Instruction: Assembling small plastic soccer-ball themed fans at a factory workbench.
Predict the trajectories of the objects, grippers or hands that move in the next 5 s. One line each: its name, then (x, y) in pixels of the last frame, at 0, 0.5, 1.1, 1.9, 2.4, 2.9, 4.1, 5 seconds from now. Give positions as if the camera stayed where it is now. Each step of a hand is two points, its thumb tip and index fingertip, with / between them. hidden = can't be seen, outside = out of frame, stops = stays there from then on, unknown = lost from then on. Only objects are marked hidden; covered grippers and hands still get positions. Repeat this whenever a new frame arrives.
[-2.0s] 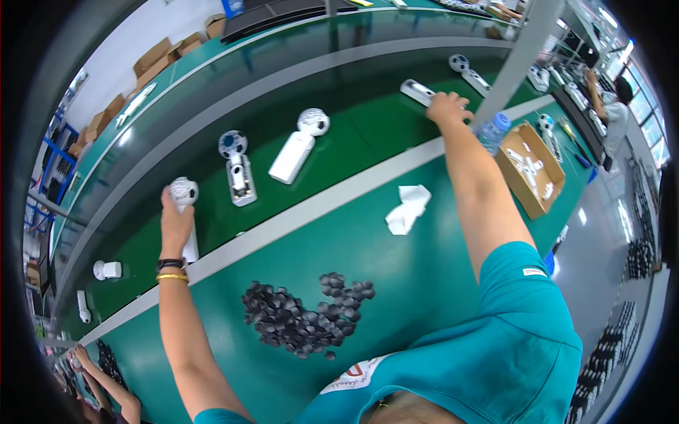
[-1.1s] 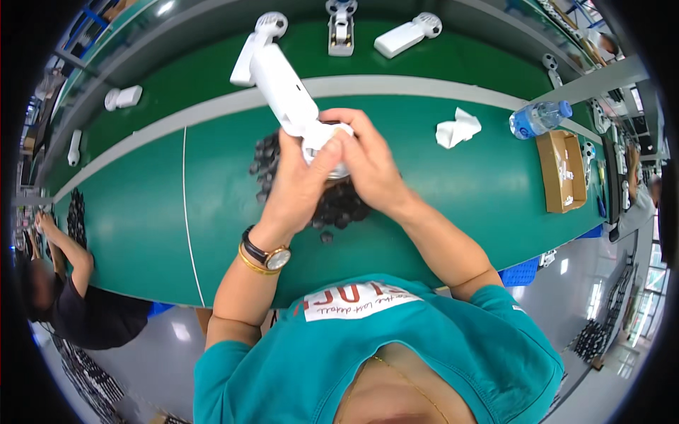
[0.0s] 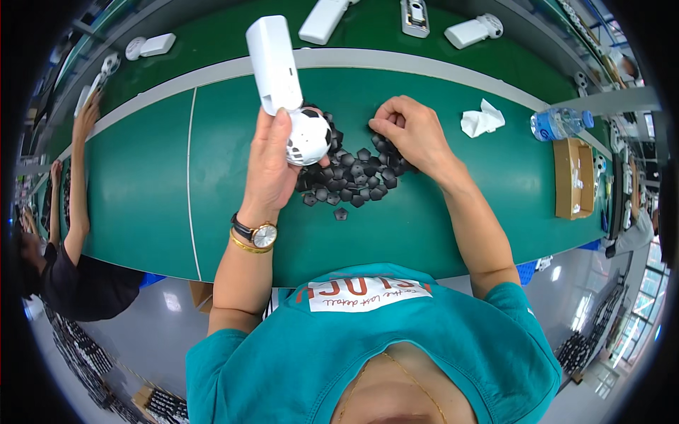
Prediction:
white soccer-ball fan: (284, 93) (280, 92) (294, 95) (281, 94) (292, 95) (300, 99) (279, 91) (272, 92)
black pentagon piece: (373, 126) (312, 136) (317, 143) (317, 132) (314, 142) hidden (328, 137) (358, 147)
left hand: (279, 109)/(296, 93) (282, 112)/(285, 89) (294, 113)/(300, 93) (285, 114)/(284, 91) (293, 114)/(298, 92) (299, 114)/(308, 95) (284, 112)/(292, 92) (280, 117)/(284, 89)
right hand: (373, 124)/(380, 121) (312, 135)/(323, 133) (318, 139)/(332, 133) (317, 128)/(329, 131) (314, 139)/(330, 135) (317, 141)/(329, 126) (333, 142)/(338, 125) (367, 150)/(366, 144)

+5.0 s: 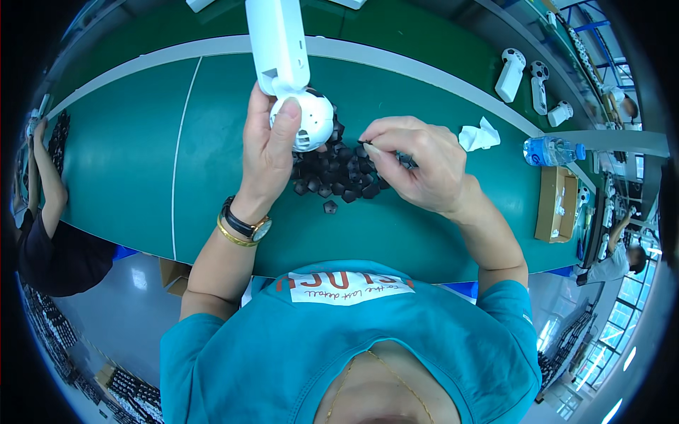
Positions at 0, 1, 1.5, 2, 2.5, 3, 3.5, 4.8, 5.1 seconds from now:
white soccer-ball fan: (284, 74) (311, 83) (310, 81) (300, 87) (286, 71) (239, 69) (254, 77) (268, 87) (267, 90)
white soccer-ball fan: hidden (402, 0) (402, 0) (402, 0) (402, 0) (429, 15) (414, 90) (411, 84) (411, 84)
black pentagon piece: (364, 144) (323, 133) (323, 129) (310, 127) (297, 126) (243, 103) (252, 104) (280, 105) (285, 99)
black pentagon piece: hidden hidden hidden hidden hidden hidden hidden (357, 143) (309, 124)
left hand: (290, 100)/(296, 74) (301, 104)/(312, 78) (303, 104)/(312, 76) (301, 118)/(304, 88) (278, 99)/(296, 79) (222, 85)/(254, 61) (233, 84)/(266, 63) (257, 88)/(288, 81) (262, 90)/(298, 86)
right hand: (372, 149)/(374, 142) (332, 133)/(327, 120) (331, 125)/(329, 116) (311, 143)/(315, 105) (351, 87)/(358, 62) (444, 47)/(460, 32) (431, 120)/(452, 99) (359, 147)/(364, 138) (314, 125)/(322, 124)

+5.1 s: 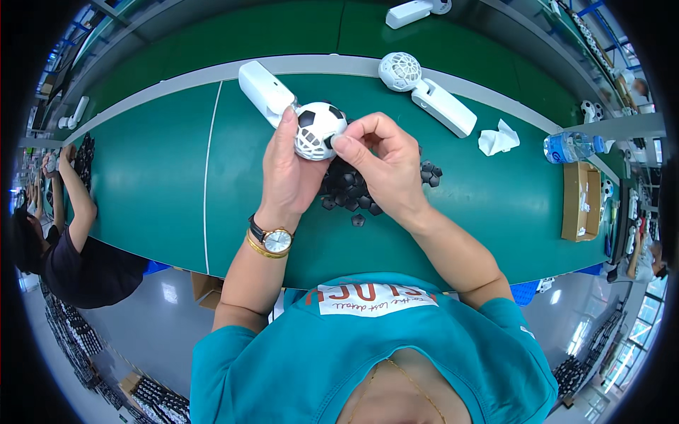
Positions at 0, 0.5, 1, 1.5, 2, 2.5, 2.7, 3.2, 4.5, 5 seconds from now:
white soccer-ball fan: (287, 110) (283, 113) (283, 113) (282, 114) (277, 118) (276, 121) (276, 121) (279, 119) (302, 115) (348, 186)
black pentagon piece: (330, 141) (328, 139) (331, 137) (327, 140) (324, 138) (319, 138) (319, 131) (321, 134) (347, 143) hidden
right hand: (335, 142)/(342, 140) (330, 139)/(341, 137) (332, 137)/(342, 135) (328, 136)/(342, 136) (325, 135)/(338, 138) (323, 135)/(335, 130) (321, 132)/(336, 128) (325, 130)/(335, 125) (322, 163)/(332, 104) (409, 185)/(406, 155)

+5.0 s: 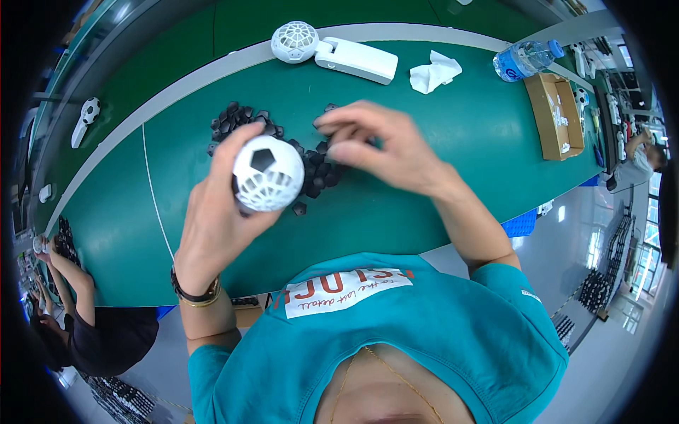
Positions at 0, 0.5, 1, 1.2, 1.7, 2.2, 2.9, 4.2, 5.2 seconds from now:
white soccer-ball fan: (265, 182) (245, 181) (247, 183) (244, 186) (249, 193) (264, 186) (250, 173) (241, 174) (210, 63)
black pentagon piece: hidden (364, 128) (277, 136) (270, 138) (269, 150) (276, 141) (229, 117) (228, 108) hidden
black pentagon piece: hidden hidden hidden hidden hidden hidden (368, 144) (252, 128) hidden
left hand: (279, 198)/(261, 126) (280, 181)/(248, 119) (291, 181)/(258, 112) (288, 185)/(255, 113) (292, 188)/(254, 116) (297, 181)/(255, 112) (263, 157)/(243, 126) (222, 140)/(230, 113) (259, 30)/(238, 2)
right hand: (336, 155)/(323, 125) (374, 128)/(369, 121) (284, 132)/(278, 124) (274, 132)/(270, 125) (263, 147)/(270, 125) (268, 138)/(275, 123) (377, 143)/(377, 129) (257, 126)/(267, 128) (329, 68)/(338, 23)

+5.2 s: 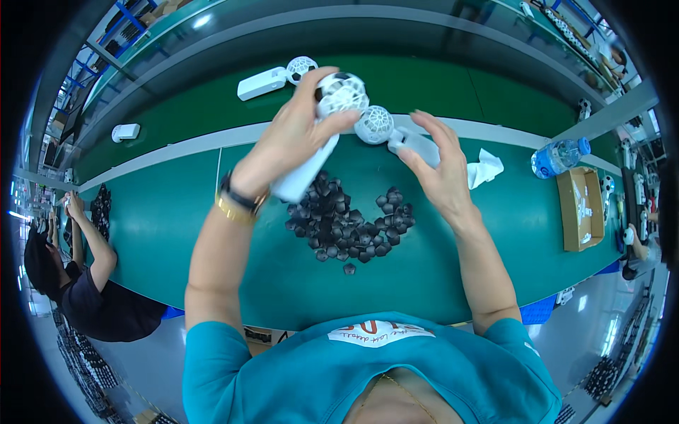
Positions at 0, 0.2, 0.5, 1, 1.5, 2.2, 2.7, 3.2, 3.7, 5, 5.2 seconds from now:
white soccer-ball fan: (320, 135) (357, 89) (375, 77) (500, 121) stops
white soccer-ball fan: (399, 139) (399, 139) (400, 143) (365, 180) (304, 160) (413, 98) (380, 114) (358, 149) (353, 150) (307, 163) (302, 161)
black pentagon piece: hidden hidden hidden hidden (409, 203) (419, 196) (427, 190) (366, 197) (363, 201) (331, 201) (327, 193)
black pentagon piece: hidden hidden hidden hidden hidden hidden hidden hidden hidden (379, 224) (362, 219)
left hand: (354, 112)/(336, 76) (379, 86)/(373, 50) (383, 76)/(381, 49) (350, 198)/(341, 165) (288, 182)/(320, 173) (405, 100)/(409, 114) (372, 123)/(394, 131) (344, 167)/(366, 165) (345, 171)/(361, 166) (306, 177)/(328, 170) (303, 176)/(328, 171)
right hand: (398, 157)/(411, 118) (413, 168)/(424, 134) (412, 169)/(421, 137) (394, 182)/(395, 151) (413, 208)/(414, 196) (403, 208)/(402, 201) (428, 192)/(424, 190) (372, 198)/(371, 190) (364, 196)/(372, 175) (382, 219)/(379, 214) (367, 219)/(362, 211)

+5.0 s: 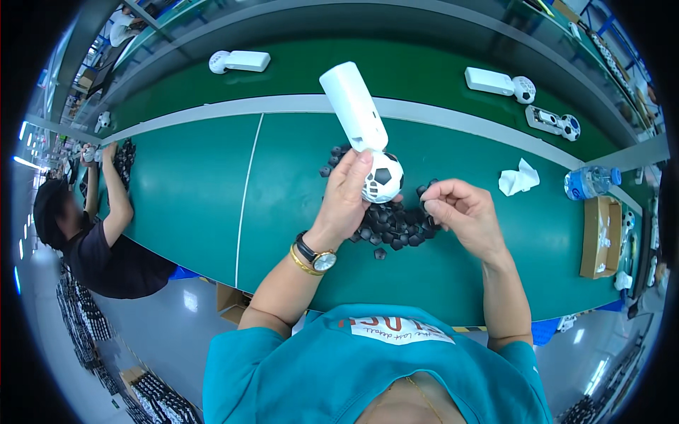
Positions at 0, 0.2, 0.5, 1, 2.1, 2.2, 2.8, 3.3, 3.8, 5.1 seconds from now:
white soccer-ball fan: (366, 135) (361, 132) (353, 135) (351, 141) (353, 178) (338, 199) (359, 199) (365, 197) (384, 203) (388, 203)
black pentagon piece: (382, 176) (379, 167) (374, 160) (377, 158) (366, 177) (356, 193) hidden hidden hidden hidden
black pentagon piece: (424, 206) (410, 198) (398, 179) (387, 183) (392, 195) (384, 209) hidden hidden hidden hidden
black pentagon piece: hidden hidden hidden hidden hidden hidden (443, 213) (457, 233) (428, 195) (404, 153)
left hand: (363, 148)/(383, 145) (360, 146)/(383, 146) (353, 142)/(378, 144) (348, 145)/(379, 146) (346, 200)/(357, 157) (356, 211)/(382, 166) (387, 202)/(368, 143) (394, 198)/(372, 142) (414, 203)/(393, 139) (416, 200)/(394, 143)
right hand: (428, 201)/(426, 196) (416, 198)/(412, 190) (404, 178)/(401, 173) (389, 184)/(397, 179) (371, 203)/(375, 159) (367, 217)/(370, 172) (448, 216)/(450, 209) (463, 234)/(468, 237) (431, 206)/(439, 197) (444, 185)/(444, 169)

